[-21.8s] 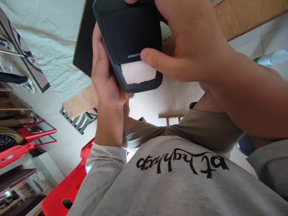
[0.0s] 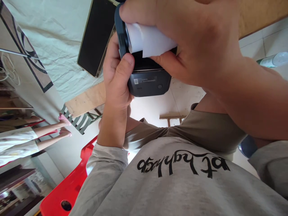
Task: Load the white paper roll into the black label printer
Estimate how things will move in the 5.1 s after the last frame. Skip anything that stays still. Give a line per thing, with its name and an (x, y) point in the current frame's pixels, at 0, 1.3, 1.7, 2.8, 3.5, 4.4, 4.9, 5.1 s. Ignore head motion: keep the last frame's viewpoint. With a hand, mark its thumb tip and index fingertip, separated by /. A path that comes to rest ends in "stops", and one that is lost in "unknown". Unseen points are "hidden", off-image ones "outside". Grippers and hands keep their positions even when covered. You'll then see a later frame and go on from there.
white paper roll: (149, 38) (153, 35) (154, 41) (155, 34) hidden (154, 37) stops
left hand: (123, 57)/(137, 31) (139, 56)/(142, 29) (135, 53)/(143, 36) (140, 56)/(145, 27) (129, 56)/(144, 29) (143, 60)/(145, 31) (142, 59)/(145, 28) (143, 59)/(145, 31)

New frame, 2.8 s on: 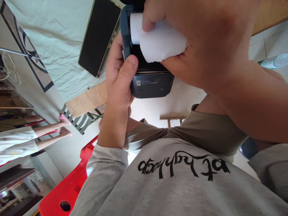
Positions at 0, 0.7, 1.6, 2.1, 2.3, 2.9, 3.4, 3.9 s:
left hand: (143, 57)/(148, 28) (133, 57)/(147, 30) (147, 61)/(148, 31) (145, 60)/(148, 29) (147, 60)/(148, 32) (63, 32)/outside (128, 53)/(143, 30) (139, 56)/(148, 27)

